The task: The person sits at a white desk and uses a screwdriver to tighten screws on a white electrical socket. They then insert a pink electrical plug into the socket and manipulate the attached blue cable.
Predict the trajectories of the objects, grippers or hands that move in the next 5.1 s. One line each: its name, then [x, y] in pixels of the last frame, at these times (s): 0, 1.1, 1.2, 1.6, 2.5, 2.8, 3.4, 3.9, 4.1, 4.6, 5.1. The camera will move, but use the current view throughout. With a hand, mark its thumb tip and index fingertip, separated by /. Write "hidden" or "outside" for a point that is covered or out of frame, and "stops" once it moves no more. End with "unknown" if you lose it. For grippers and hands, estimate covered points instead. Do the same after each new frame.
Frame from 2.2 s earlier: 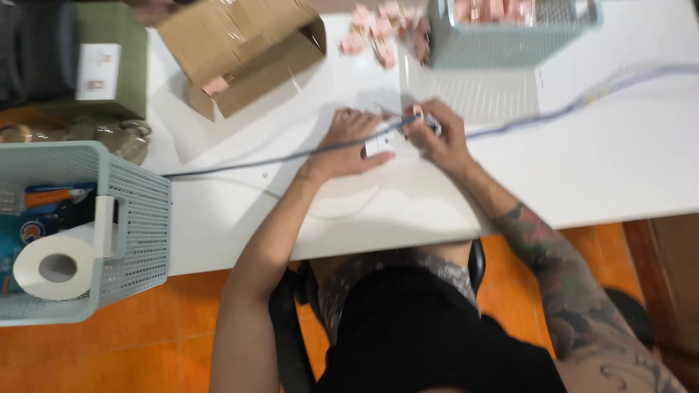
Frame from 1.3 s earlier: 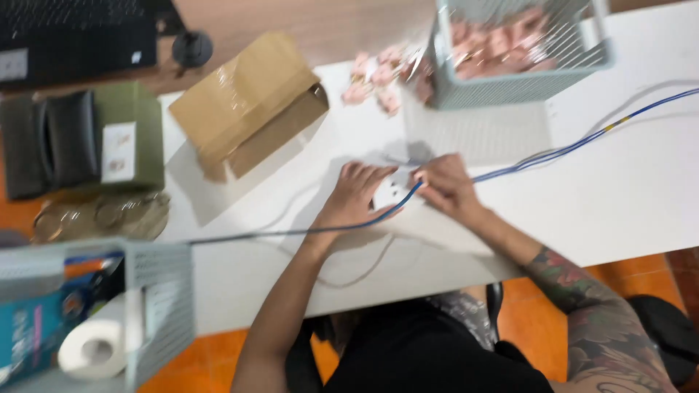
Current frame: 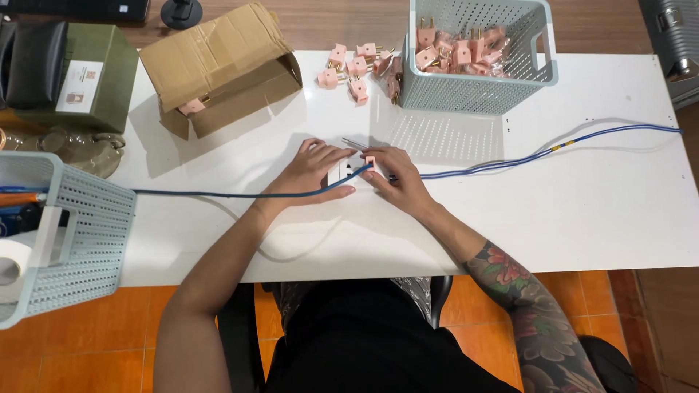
left hand: [353, 193]/[356, 152] [357, 192]/[352, 144] [356, 194]/[350, 144] [355, 192]/[346, 143] [324, 167]/[310, 131] [321, 161]/[307, 135] [345, 178]/[333, 135] [351, 196]/[338, 145] [367, 196]/[358, 140] [368, 191]/[358, 137] [365, 190]/[357, 141]

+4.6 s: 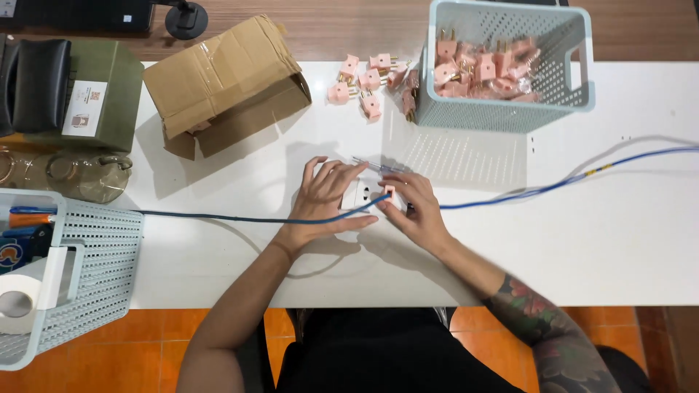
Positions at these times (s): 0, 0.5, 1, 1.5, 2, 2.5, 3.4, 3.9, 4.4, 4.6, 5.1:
white electrical socket with pink plug: [372, 195] [374, 197] [373, 196] [374, 198] [374, 196] [375, 196] [375, 206] stops
left hand: [379, 223]/[368, 165] [375, 221]/[367, 170] [375, 221]/[369, 165] [375, 222]/[369, 169] [376, 222]/[370, 166] [375, 222]/[371, 169] [378, 227]/[371, 183] stops
right hand: [377, 203]/[380, 183] [378, 202]/[380, 184] [379, 202]/[381, 182] [378, 202]/[380, 185] [380, 200]/[382, 182] [379, 202]/[382, 186] [376, 213]/[377, 192] [379, 218]/[376, 194] [379, 219]/[374, 196] [379, 220]/[375, 196] [378, 227]/[373, 193]

